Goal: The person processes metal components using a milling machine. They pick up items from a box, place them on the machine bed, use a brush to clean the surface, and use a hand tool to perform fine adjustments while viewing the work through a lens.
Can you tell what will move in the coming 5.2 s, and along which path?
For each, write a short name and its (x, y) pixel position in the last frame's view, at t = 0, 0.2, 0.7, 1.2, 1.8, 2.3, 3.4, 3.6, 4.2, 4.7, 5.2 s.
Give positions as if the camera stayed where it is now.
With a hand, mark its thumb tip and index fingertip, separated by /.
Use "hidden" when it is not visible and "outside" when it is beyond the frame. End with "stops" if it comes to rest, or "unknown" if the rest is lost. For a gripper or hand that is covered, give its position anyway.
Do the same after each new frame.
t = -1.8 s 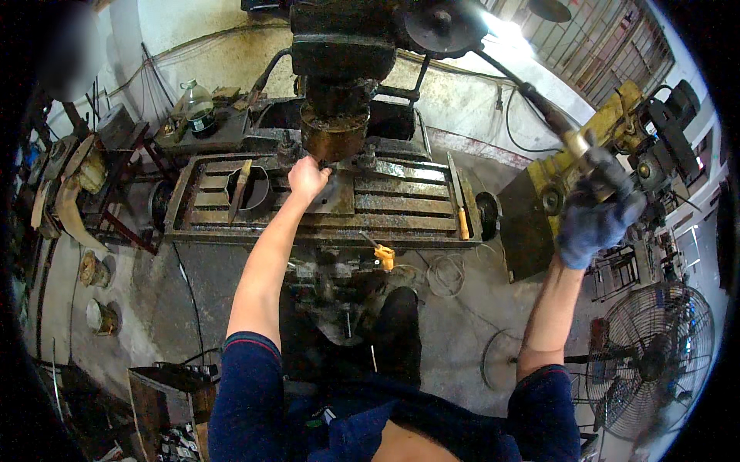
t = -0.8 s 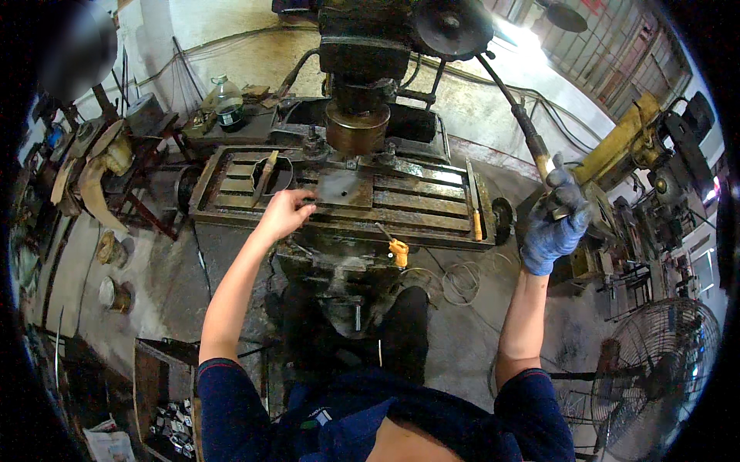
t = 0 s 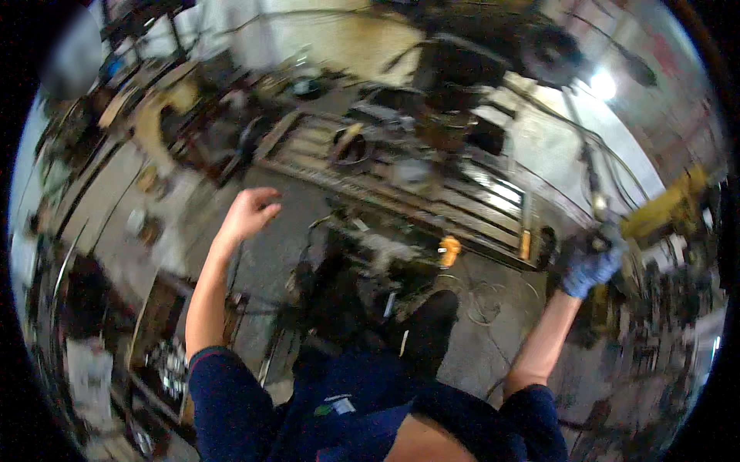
long feed lever with pale sleeve: (592, 179) (604, 181) (625, 184) (648, 151) (658, 121) stops
yellow air blow gun: (449, 248) (449, 248) (449, 248) (449, 248) (445, 244) (500, 252) (448, 199) (432, 243) (479, 304) (494, 308) (464, 231)
small square metal nut: hidden hidden hidden hidden (189, 228) (289, 196) (305, 224) (332, 229) (356, 230) (357, 242) (369, 240)
left hand: (278, 208)/(278, 196) (194, 251)/(191, 241) (162, 336)/(154, 339) (164, 328)/(157, 327) (175, 231)/(181, 226) (278, 192)/(285, 188) (299, 214)/(302, 212) (328, 219)/(326, 219) (351, 227)/(357, 229) (351, 234)/(348, 236) (364, 231)/(362, 232)
right hand: (611, 237)/(602, 228) (629, 238)/(625, 221) (655, 218)/(653, 212) (695, 193)/(694, 172) (440, 255)/(440, 256) (476, 260)/(487, 255) (440, 216)/(458, 223) (427, 268)/(445, 270) (486, 327)/(485, 316) (498, 329)/(498, 314) (460, 249)/(467, 253)

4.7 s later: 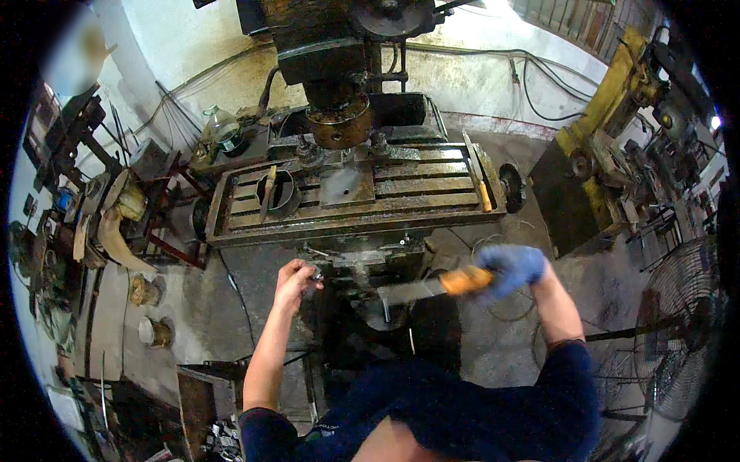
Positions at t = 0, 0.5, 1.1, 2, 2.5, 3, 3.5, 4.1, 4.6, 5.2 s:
long feed lever with pale sleeve: outside outside outside outside (486, 18) (492, 57) (496, 73) (498, 73) (507, 74) (505, 87)
yellow air blow gun: (464, 281) (407, 217) (410, 235) stops
small oil brush: (268, 189) (268, 189) (268, 189) (268, 189) (268, 189) (268, 189) (268, 189) (269, 190) (266, 188) (334, 167)
small square metal nut: (316, 275) (325, 267) (329, 213) (346, 161) stops
left hand: (311, 268)/(310, 271) (320, 260)/(320, 261) (334, 221)/(329, 214) (350, 168)/(341, 159) (342, 170)/(332, 165) (347, 167)/(334, 168) (348, 167)/(336, 170) (269, 208)/(259, 188) (255, 205)/(254, 199) (324, 172)/(322, 168)
right hand: (477, 299)/(474, 283) (410, 237)/(422, 235) (424, 258)/(437, 259) (512, 200)/(512, 191) (631, 55)/(597, 30) (598, 99)/(579, 109) (596, 127)/(562, 114) (589, 137)/(564, 126) (591, 130)/(566, 120) (582, 139)/(563, 156)

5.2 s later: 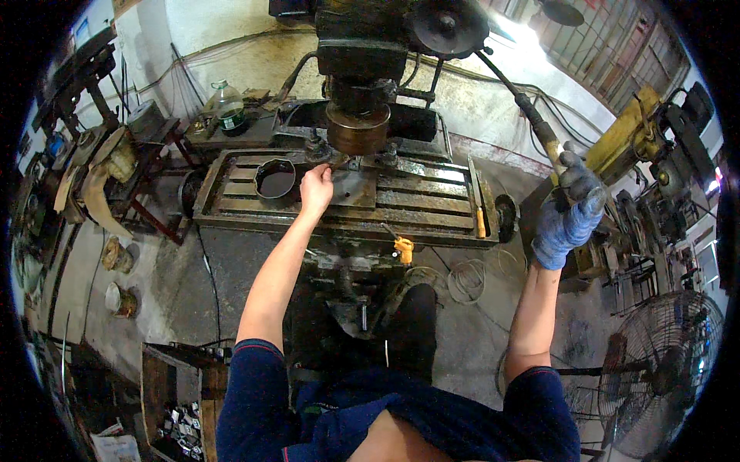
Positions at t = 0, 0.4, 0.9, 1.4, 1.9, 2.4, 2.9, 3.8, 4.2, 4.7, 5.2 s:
long feed lever with pale sleeve: (541, 129) (531, 132) (523, 141) (536, 139) (563, 124) (585, 83) (591, 44) stops
yellow air blow gun: (404, 247) (404, 247) (404, 247) (404, 247) (404, 247) (404, 247) (404, 247) (447, 238) (379, 206) (375, 254) (355, 316)
small oil brush: (338, 166) (337, 170) (347, 177) (344, 175) (346, 172) (343, 167) (286, 169) (268, 180) stops
left hand: (328, 169)/(326, 165) (325, 178)/(325, 174) (328, 186)/(330, 182) (327, 188)/(327, 181) (328, 186)/(328, 181) (330, 177)/(329, 172) (278, 184)/(277, 175) (238, 222)/(231, 208) (234, 260)/(227, 246) (279, 274)/(280, 267) (291, 291)/(299, 279)
right hand: (597, 190)/(575, 201) (586, 198)/(558, 203) (571, 206)/(545, 214) (581, 203)/(553, 196) (601, 181)/(577, 155) (633, 111)/(623, 100) (582, 168)/(582, 155) (425, 246)/(443, 230) (381, 225)/(399, 223) (380, 275)/(404, 269) (365, 335)/(381, 325)

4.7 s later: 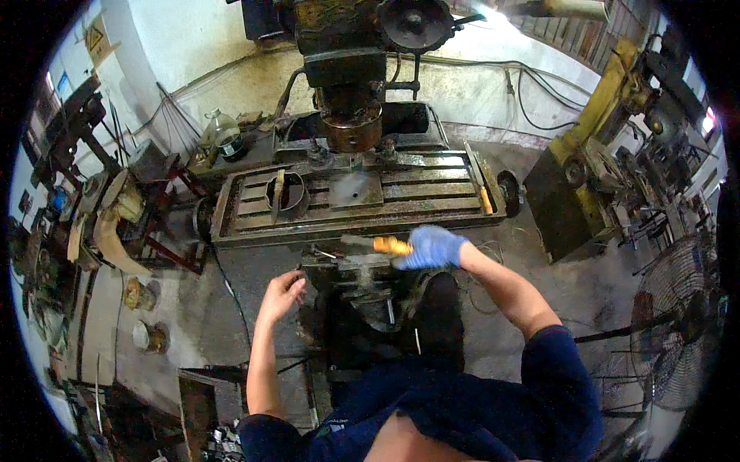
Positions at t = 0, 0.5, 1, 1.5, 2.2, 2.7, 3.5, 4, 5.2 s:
long feed lever with pale sleeve: (541, 7) (541, 7) (541, 7) (541, 7) (541, 7) (541, 7) (541, 7) (541, 7) (506, 85)
yellow air blow gun: (391, 246) (381, 308) (376, 301) (370, 305) (342, 327) (390, 293) (413, 238) stops
small square metal nut: hidden hidden hidden hidden (188, 369) (321, 254) (351, 184) (357, 167) (352, 166)
left hand: (303, 280)/(302, 274) (317, 295)/(322, 283) (203, 427)/(197, 423) (224, 435)/(219, 432) (202, 360)/(203, 365) (324, 257)/(319, 263) (350, 190)/(347, 182) (357, 174)/(352, 166) (354, 172)/(342, 173)
right hand: (399, 265)/(420, 256) (393, 325)/(407, 314) (387, 318)/(397, 308) (382, 322)/(390, 310) (356, 343)/(367, 326) (396, 309)/(416, 299) (414, 244)/(425, 246) (468, 257)/(472, 254) (579, 139)/(559, 125)

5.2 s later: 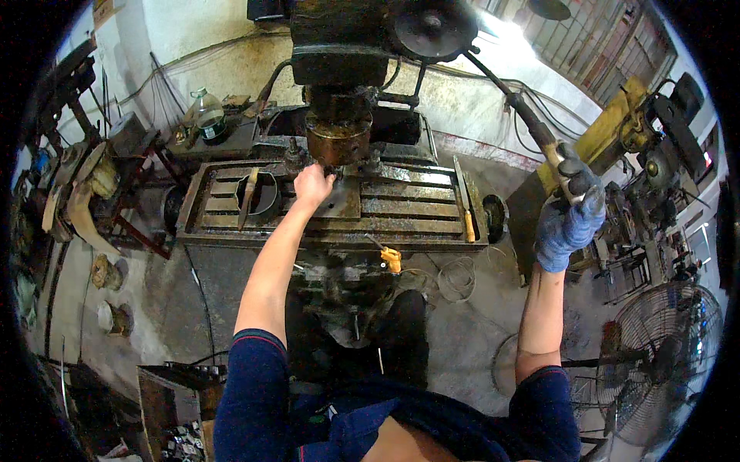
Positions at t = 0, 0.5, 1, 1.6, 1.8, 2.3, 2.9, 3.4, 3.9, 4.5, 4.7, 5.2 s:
long feed lever with pale sleeve: (536, 127) (529, 136) (518, 145) (521, 153) (545, 156) (541, 129) (552, 104) (572, 77) stops
yellow air blow gun: (391, 259) (391, 259) (391, 259) (391, 259) (391, 259) (391, 259) (391, 259) (391, 259) (374, 249) (280, 316) (276, 326) (289, 338)
left hand: (333, 178)/(320, 177) (287, 219)/(281, 218) (218, 324)/(219, 305) (486, 461)/(522, 433) (391, 436)/(407, 400) (168, 423)/(162, 421) (174, 422)/(170, 421) (182, 348)/(175, 346) (228, 285)/(228, 281) (219, 281)/(228, 278) (212, 284)/(220, 281) (223, 306)/(230, 301)
right hand: (592, 193)/(571, 171) (582, 197)/(556, 190) (549, 196)/(541, 191) (550, 197)/(546, 183) (563, 180)/(560, 170) (594, 171)/(584, 151) (621, 151)/(611, 129) (438, 259)/(438, 252) (367, 264)/(382, 261) (302, 339)/(314, 324) (290, 344)/(300, 325) (307, 357)/(325, 341)

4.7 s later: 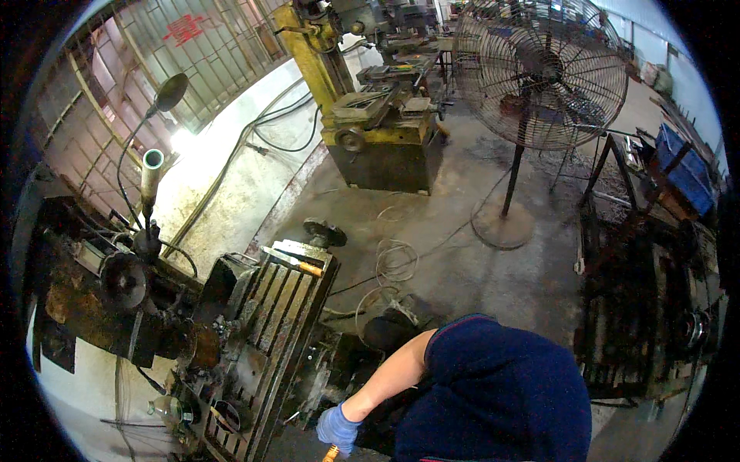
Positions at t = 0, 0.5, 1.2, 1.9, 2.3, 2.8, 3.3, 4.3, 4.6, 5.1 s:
long feed lever with pale sleeve: (148, 193) (148, 193) (148, 193) (148, 193) (148, 193) (148, 193) (148, 193) (185, 257) (180, 253) (179, 252)
yellow air blow gun: (331, 454) (333, 452) (245, 359) (263, 355) (295, 352) (300, 357) stops
small square metal nut: hidden outside outside (262, 392) (246, 372) (234, 358) stops
left hand: outside outside outside (263, 391)/(264, 393) (251, 373)/(245, 371) (244, 362)/(238, 359) (238, 359)/(227, 365) (233, 411)/(220, 407) (245, 429)/(226, 428) (236, 435)/(230, 430)
right hand: (347, 451)/(338, 436) (355, 447)/(353, 427) (264, 364)/(269, 349) (289, 359)/(296, 345) (304, 354)/(311, 343) (332, 340)/(334, 325) (230, 192)/(223, 185) (237, 216)/(234, 226) (226, 213)/(230, 222) (227, 208)/(226, 214)

